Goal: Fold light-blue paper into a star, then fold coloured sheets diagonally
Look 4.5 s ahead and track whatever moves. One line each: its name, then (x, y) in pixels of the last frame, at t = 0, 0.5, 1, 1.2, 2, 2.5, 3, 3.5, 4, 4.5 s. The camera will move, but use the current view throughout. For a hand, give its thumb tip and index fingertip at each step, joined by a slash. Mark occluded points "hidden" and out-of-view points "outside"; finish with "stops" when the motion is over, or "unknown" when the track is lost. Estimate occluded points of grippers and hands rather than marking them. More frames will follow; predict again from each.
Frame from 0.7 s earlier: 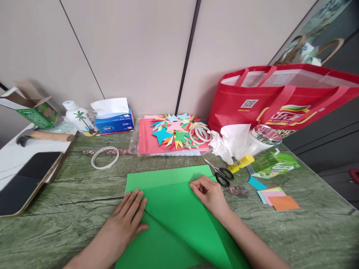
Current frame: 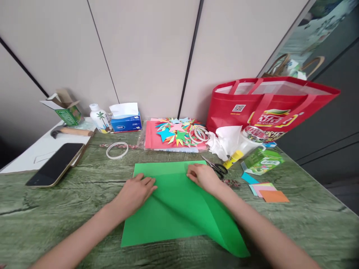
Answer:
green paper sheet: (191, 203) (196, 203) (197, 210) (197, 215) (195, 208) (193, 202) (189, 204) (197, 206) (195, 208) (192, 199)
left hand: (155, 187)/(153, 183) (168, 197)/(162, 190) (168, 210)/(166, 191) (169, 211)/(167, 190) (174, 214)/(167, 187) (163, 199)/(168, 182) (137, 174)/(146, 165) (176, 203)/(186, 191) (178, 206)/(185, 190) (166, 190)/(176, 180)
right hand: (190, 175)/(190, 177) (186, 180)/(181, 180) (168, 209)/(170, 209) (172, 218)/(173, 220) (210, 258)/(215, 266) (175, 239)/(181, 235) (175, 239)/(183, 238) (172, 237)/(181, 238) outside (169, 229)/(177, 239)

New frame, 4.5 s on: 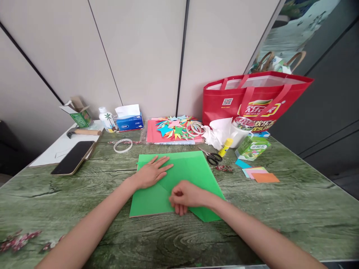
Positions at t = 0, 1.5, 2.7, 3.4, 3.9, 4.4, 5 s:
green paper sheet: (188, 181) (194, 189) (184, 123) (181, 131) stops
green paper sheet: (158, 199) (158, 199) (158, 199) (173, 177) (176, 176) (176, 179) (183, 198)
left hand: (166, 174)/(174, 167) (170, 195)/(174, 178) (165, 233)/(164, 207) (160, 213)/(161, 210) (156, 200)/(156, 207) (153, 214)/(145, 210) (143, 183)/(146, 168)
right hand: (167, 201)/(175, 209) (218, 188)/(217, 178) (202, 117)/(201, 116) (173, 204)/(174, 197) (181, 205)/(180, 207) (183, 215)/(181, 216) (164, 203)/(166, 187)

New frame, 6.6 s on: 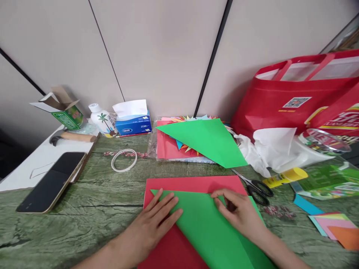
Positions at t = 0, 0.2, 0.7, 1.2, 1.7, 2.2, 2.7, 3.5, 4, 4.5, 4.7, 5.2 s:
green paper sheet: (212, 230) (213, 225) (216, 221) (222, 218) (221, 218) (221, 218) (220, 217) (220, 215) (216, 233) (214, 232) (214, 231) (215, 234)
left hand: (154, 223)/(183, 214) (158, 215)/(177, 204) (150, 195)/(150, 177) (149, 199)/(154, 204) (150, 193)/(155, 188) (152, 194)/(154, 186) (151, 192)/(154, 196) (143, 193)/(145, 178) (156, 223)/(185, 221) (166, 234)/(189, 229) (167, 234)/(189, 229) (162, 238)/(187, 230)
right hand: (217, 201)/(212, 199) (217, 201)/(212, 200) (221, 197)/(217, 198) (228, 189)/(226, 191) (228, 190)/(225, 190) (228, 190)/(224, 191) (227, 190)/(222, 190) (226, 190)/(219, 190) (214, 201)/(205, 194) (214, 199)/(210, 198) (217, 199)/(213, 197) (218, 202)/(214, 199)

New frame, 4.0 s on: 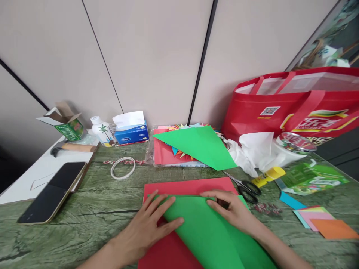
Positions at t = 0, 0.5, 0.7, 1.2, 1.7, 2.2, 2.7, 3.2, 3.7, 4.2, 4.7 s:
green paper sheet: (212, 232) (209, 230) (209, 229) (210, 232) (208, 227) stops
left hand: (156, 227)/(183, 221) (165, 235)/(186, 229) (166, 235)/(186, 229) (162, 239)/(184, 231) (172, 242)/(182, 226) (172, 241)/(181, 222) (171, 243)/(179, 222) (171, 245)/(179, 221) (174, 252)/(179, 222) (169, 248)/(179, 222) (170, 246)/(180, 220)
right hand: (208, 202)/(201, 196) (208, 200)/(205, 200) (212, 199)/(208, 198) (212, 202)/(209, 200) (212, 203)/(213, 198) (213, 203)/(212, 203) (213, 202)/(213, 204) (213, 202)/(213, 203) (213, 202)/(213, 203) (212, 201)/(215, 204) (213, 201)/(217, 206)

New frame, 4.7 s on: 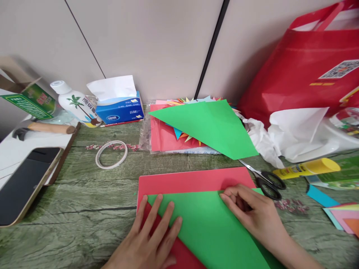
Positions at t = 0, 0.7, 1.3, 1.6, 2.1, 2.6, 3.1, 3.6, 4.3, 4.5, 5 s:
green paper sheet: (216, 228) (215, 228) (230, 249) outside outside outside outside hidden hidden hidden hidden
left hand: (169, 248)/(182, 221) (165, 255)/(180, 223) (167, 255)/(180, 217) (174, 224)/(176, 205) (204, 235)/(195, 206) (215, 255)/(198, 209) outside/(198, 217) outside/(203, 205) outside/(202, 212) outside/(201, 213) outside/(202, 208)
right hand: (225, 198)/(228, 203) (225, 199)/(225, 201) (223, 197)/(230, 201) (223, 197)/(230, 201) (224, 197)/(228, 198) (225, 200)/(225, 192) (213, 248)/(213, 246) outside outside outside outside

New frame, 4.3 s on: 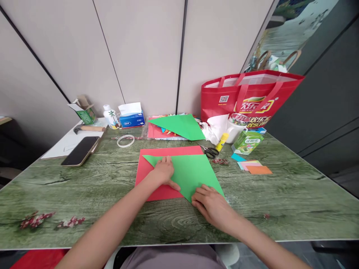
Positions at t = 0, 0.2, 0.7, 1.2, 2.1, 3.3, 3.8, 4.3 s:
green paper sheet: (189, 177) (190, 178) (191, 177) (187, 178) (187, 176) (176, 123) stops
red paper sheet: (164, 187) (164, 187) (164, 187) (164, 187) (164, 187) (175, 173) (174, 172) (175, 178)
left hand: (179, 192)/(172, 163) (180, 192)/(171, 165) (174, 189)/(172, 161) (156, 166)/(159, 149) (146, 163)/(141, 169) (140, 199)/(142, 201) (144, 192)/(139, 203) (146, 195)/(139, 198)
right hand: (194, 201)/(196, 207) (203, 210)/(206, 218) (177, 197)/(179, 200) (179, 201)/(181, 202) (184, 196)/(176, 190) (178, 142)/(170, 142) (185, 198)/(179, 182) (192, 222)/(190, 214)

